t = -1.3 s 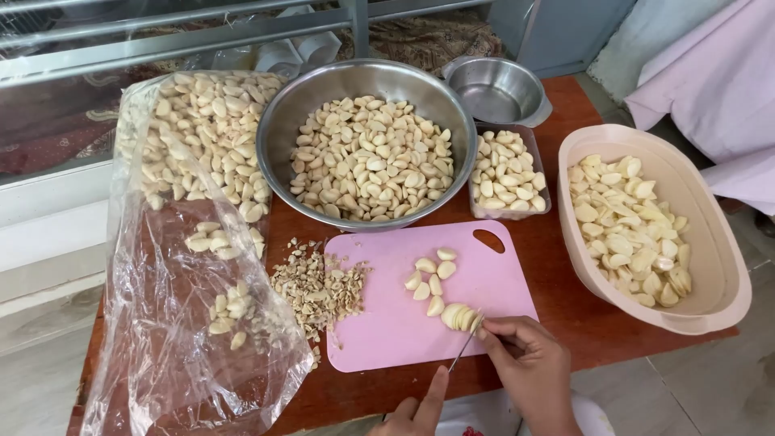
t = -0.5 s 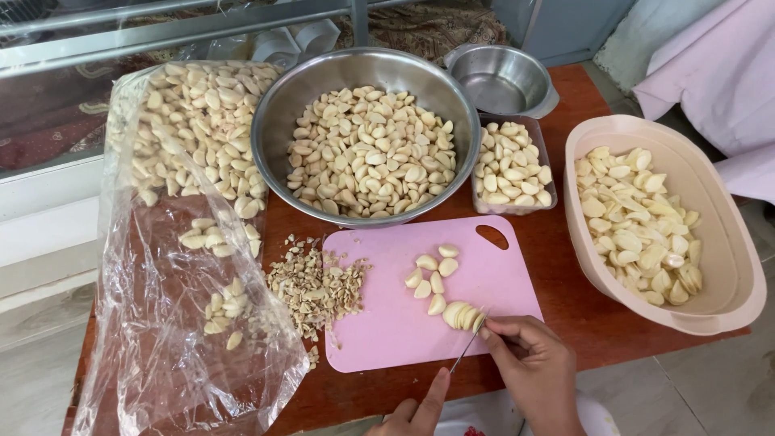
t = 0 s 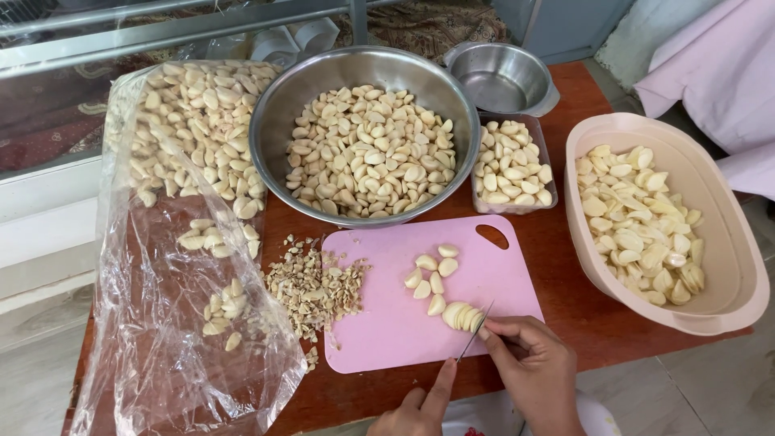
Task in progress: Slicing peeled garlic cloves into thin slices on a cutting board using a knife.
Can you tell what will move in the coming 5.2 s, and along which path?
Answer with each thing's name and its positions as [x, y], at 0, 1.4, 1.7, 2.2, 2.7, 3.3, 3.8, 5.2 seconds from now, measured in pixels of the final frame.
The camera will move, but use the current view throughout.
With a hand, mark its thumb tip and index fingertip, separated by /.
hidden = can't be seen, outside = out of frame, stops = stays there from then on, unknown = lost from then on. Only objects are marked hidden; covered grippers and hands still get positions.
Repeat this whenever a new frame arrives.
small kitchen knife: [472, 337] [471, 334] [461, 348] [460, 349] [459, 349] [470, 339] [475, 332] [468, 340]
peeled garlic clove: [436, 305] [436, 305] [432, 310] [427, 327] [426, 330] [497, 326] [514, 321] [484, 326]
left hand: [455, 410]/[451, 357] [452, 409]/[450, 346] [457, 410]/[450, 347] [450, 408]/[451, 350] [450, 407]/[452, 349] [432, 402]/[449, 350] [438, 400]/[450, 348] [464, 423]/[446, 360]
right hand: [483, 334]/[484, 325] [422, 259]/[410, 254] [431, 320]/[424, 318] [437, 330]/[407, 320] [426, 332]/[412, 323] [498, 342]/[492, 315] [532, 329]/[505, 313] [485, 334]/[488, 320]

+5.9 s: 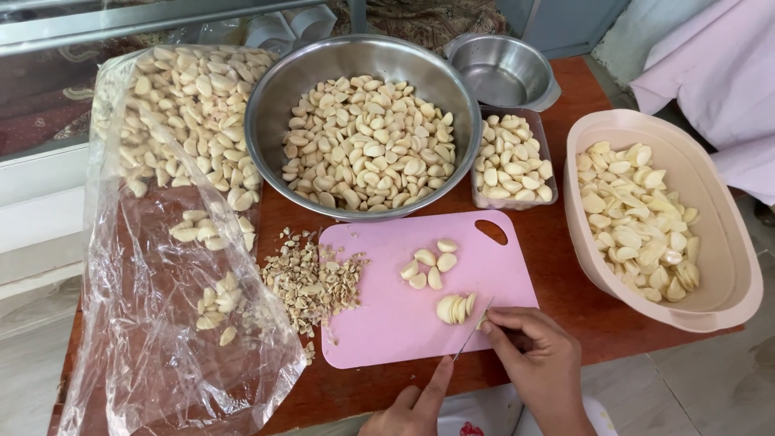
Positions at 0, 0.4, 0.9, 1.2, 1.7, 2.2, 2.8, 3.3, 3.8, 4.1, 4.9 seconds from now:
small kitchen knife: [470, 333] [472, 332] [475, 326] [475, 326] [474, 332] [473, 333] [477, 324] [473, 333] [471, 337] [472, 336] [482, 317]
left hand: [482, 423]/[447, 355] [439, 403]/[448, 354] [465, 404]/[453, 348] [459, 400]/[457, 348] [463, 417]/[450, 355] [445, 407]/[450, 357] [439, 394]/[456, 348] [448, 401]/[450, 356] [448, 406]/[446, 360] [453, 401]/[448, 359] [443, 391]/[461, 338]

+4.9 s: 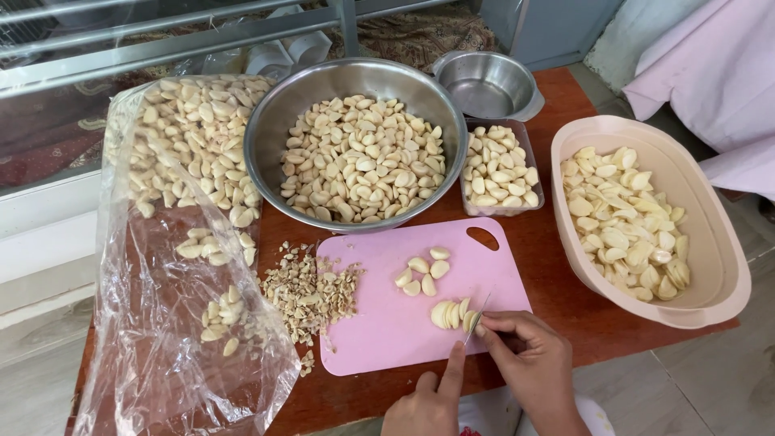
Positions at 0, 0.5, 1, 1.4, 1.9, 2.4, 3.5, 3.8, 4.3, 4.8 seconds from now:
small kitchen knife: [476, 321] [470, 328] [464, 343] [467, 338] [471, 329] [469, 332] [466, 339] [470, 334] [477, 317] [463, 338]
left hand: [441, 395]/[455, 342] [444, 403]/[449, 352] [429, 410]/[443, 363] [460, 420]/[445, 360] [446, 406]/[450, 351] [428, 401]/[447, 355] [436, 413]/[445, 362] [457, 417]/[447, 355] [443, 395]/[458, 340] [455, 411]/[441, 361]

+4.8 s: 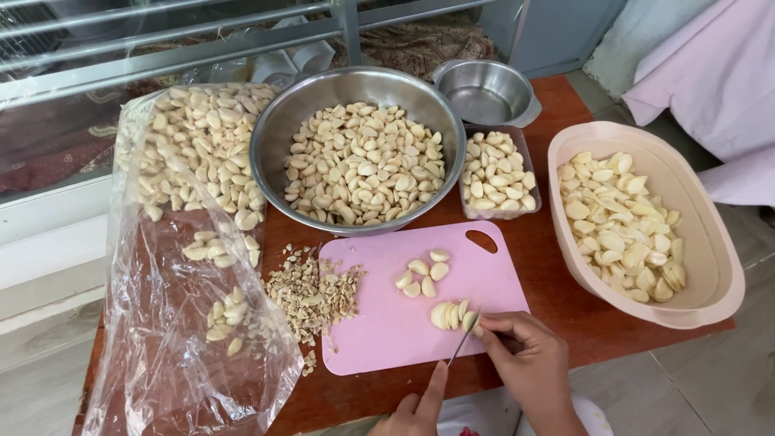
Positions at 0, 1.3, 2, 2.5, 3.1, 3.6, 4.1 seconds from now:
small kitchen knife: [463, 339] [476, 319] [463, 345] [469, 337] [478, 314] [464, 342] [464, 346]
left hand: [454, 412]/[440, 362] [442, 396]/[457, 342] [450, 409]/[440, 367] [464, 421]/[448, 360] [451, 395]/[462, 338] [451, 419]/[440, 368] [464, 420]/[444, 367]

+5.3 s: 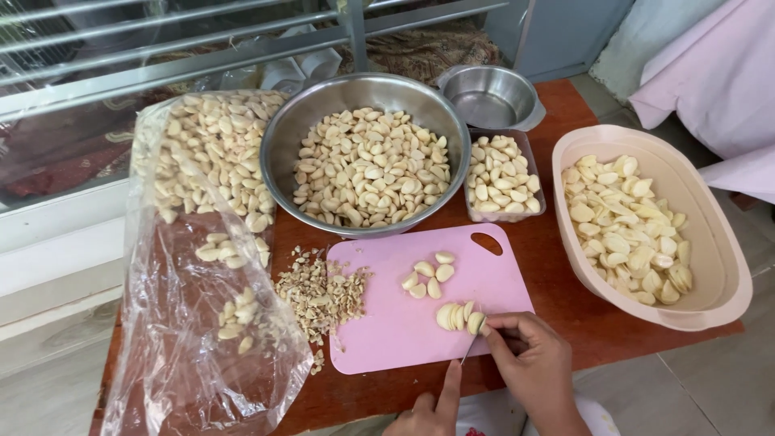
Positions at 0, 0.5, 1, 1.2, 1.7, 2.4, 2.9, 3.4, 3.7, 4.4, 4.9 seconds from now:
small kitchen knife: [472, 339] [463, 351] [463, 354] [462, 359] [468, 346] [469, 338] [468, 341] [471, 340] [474, 337] [477, 328] [469, 340]
peeled garlic clove: [409, 281] [409, 281] [405, 284] [411, 288] [469, 285] [484, 324] stops
left hand: [437, 407]/[453, 359] [446, 392]/[445, 379] [447, 402]/[450, 357] [449, 401]/[454, 356] [443, 408]/[451, 359] [456, 419]/[448, 358] [464, 420]/[447, 360] [469, 421]/[451, 360] [468, 419]/[454, 358] [446, 403]/[459, 349] [449, 418]/[449, 361]
right hand: [486, 330]/[486, 324] [470, 315]/[473, 307] [404, 297]/[390, 282] [412, 299]/[396, 293] [479, 288]/[471, 270] [484, 336]/[484, 322] stops

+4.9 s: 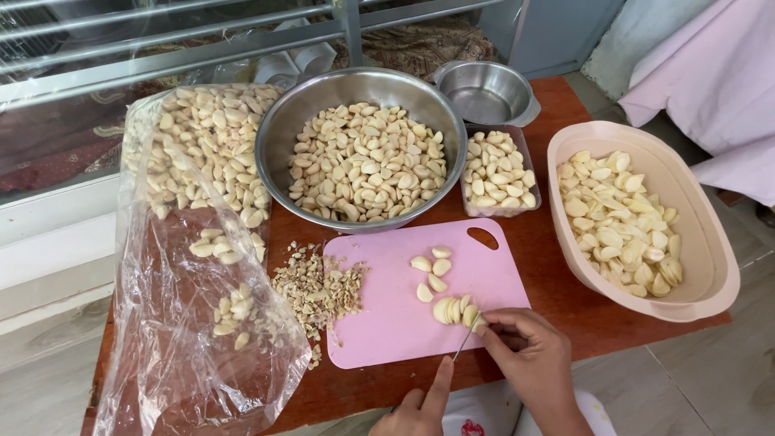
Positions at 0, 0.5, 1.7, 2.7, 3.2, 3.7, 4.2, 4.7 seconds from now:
small kitchen knife: [466, 335] [469, 332] [469, 333] [475, 324] [468, 335] [468, 335] [474, 327] [482, 308]
left hand: [446, 413]/[447, 356] [456, 415]/[448, 354] [452, 414]/[447, 356] [436, 407]/[455, 347] [441, 414]/[448, 355] [442, 415]/[448, 358] [439, 411]/[455, 349] [451, 403]/[464, 336]

